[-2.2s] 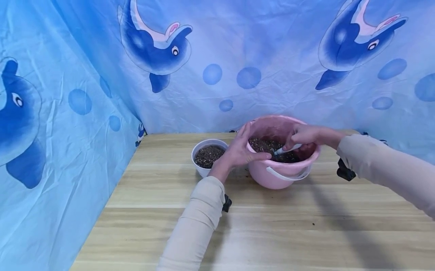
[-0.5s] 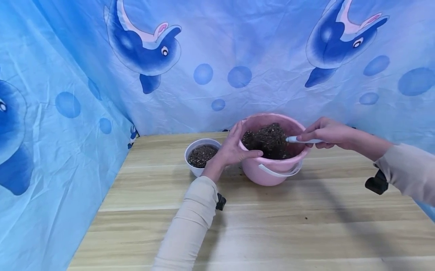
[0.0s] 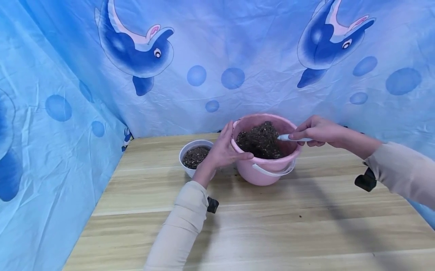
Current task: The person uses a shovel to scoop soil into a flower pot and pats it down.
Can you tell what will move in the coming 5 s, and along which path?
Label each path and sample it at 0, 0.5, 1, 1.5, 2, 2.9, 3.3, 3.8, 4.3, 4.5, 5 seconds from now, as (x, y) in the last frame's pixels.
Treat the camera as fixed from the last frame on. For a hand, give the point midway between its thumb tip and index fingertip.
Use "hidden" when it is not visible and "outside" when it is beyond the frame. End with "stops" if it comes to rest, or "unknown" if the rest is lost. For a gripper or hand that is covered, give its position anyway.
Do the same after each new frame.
small light-blue shovel: (279, 138) (276, 134) (272, 134) (270, 134) (270, 135) (263, 133) (253, 134) (237, 137) (223, 138) (219, 140) (214, 142)
left hand: (239, 136) (232, 134) (226, 136) (222, 138) unknown
right hand: (290, 141) (287, 138) (281, 136) (280, 137) (278, 137) (271, 135) (261, 136) (242, 136) (230, 140) (229, 143) (222, 143)

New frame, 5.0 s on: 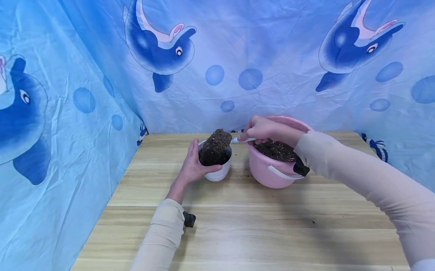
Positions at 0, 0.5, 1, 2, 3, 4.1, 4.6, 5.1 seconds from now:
small light-blue shovel: (232, 141) (230, 143) (230, 145) (228, 149) (217, 142) (219, 139) (240, 126) (265, 121)
right hand: (240, 142) (238, 141) (236, 142) (230, 143) (215, 137) (223, 137) (248, 129) (279, 124)

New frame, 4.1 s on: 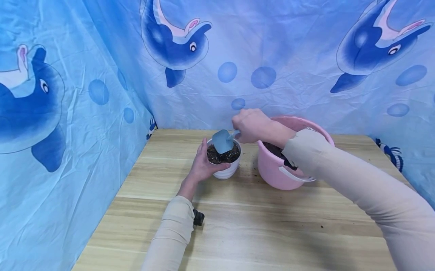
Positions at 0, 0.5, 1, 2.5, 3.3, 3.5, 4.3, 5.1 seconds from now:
small light-blue shovel: (230, 137) (253, 125) (279, 120) (316, 138) (315, 141) (314, 142) (294, 143) (289, 149)
left hand: (212, 151) (213, 151) (217, 141) (275, 132) (276, 135) stops
right hand: (235, 135) (261, 129) (293, 124) (329, 144) (319, 141) (317, 141) (305, 147) (297, 151)

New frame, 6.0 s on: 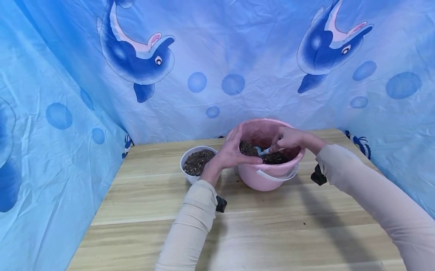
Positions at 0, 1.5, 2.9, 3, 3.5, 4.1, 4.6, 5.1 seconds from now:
small light-blue shovel: (262, 153) (270, 143) (271, 141) (271, 141) (265, 137) (250, 137) (237, 137) (222, 143)
left hand: (248, 141) (247, 141) (246, 140) (245, 140) (234, 137) (213, 141) (203, 145) unknown
right hand: (270, 153) (279, 145) (281, 144) (281, 144) (275, 139) (258, 138) (240, 137) (229, 144)

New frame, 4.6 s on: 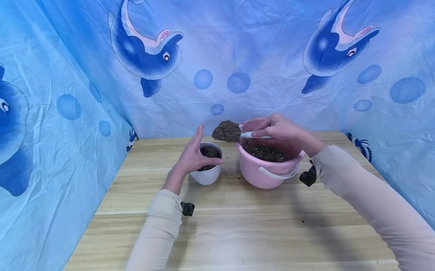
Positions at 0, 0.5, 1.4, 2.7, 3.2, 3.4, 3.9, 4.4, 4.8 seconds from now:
small light-blue shovel: (241, 135) (227, 139) (217, 148) (214, 144) (215, 137) (214, 138) (210, 155) (213, 158) (213, 160)
right hand: (245, 135) (234, 141) (220, 150) (222, 149) (224, 141) (218, 145) (213, 165) stops

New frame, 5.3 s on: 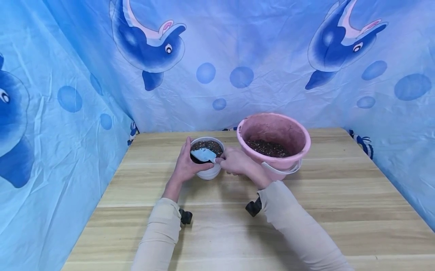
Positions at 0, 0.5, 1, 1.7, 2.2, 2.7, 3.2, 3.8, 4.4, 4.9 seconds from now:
small light-blue shovel: (213, 160) (214, 159) (217, 159) (227, 153) (232, 144) (255, 135) (275, 137) (275, 140) (268, 141) (267, 141)
left hand: (195, 150) (195, 150) (195, 151) (194, 152) (193, 147) (205, 139) (222, 138) (236, 143) (248, 136) (250, 135)
right hand: (214, 166) (218, 166) (222, 164) (229, 158) (239, 151) (263, 140) (286, 142) (285, 142) (277, 140) (276, 140)

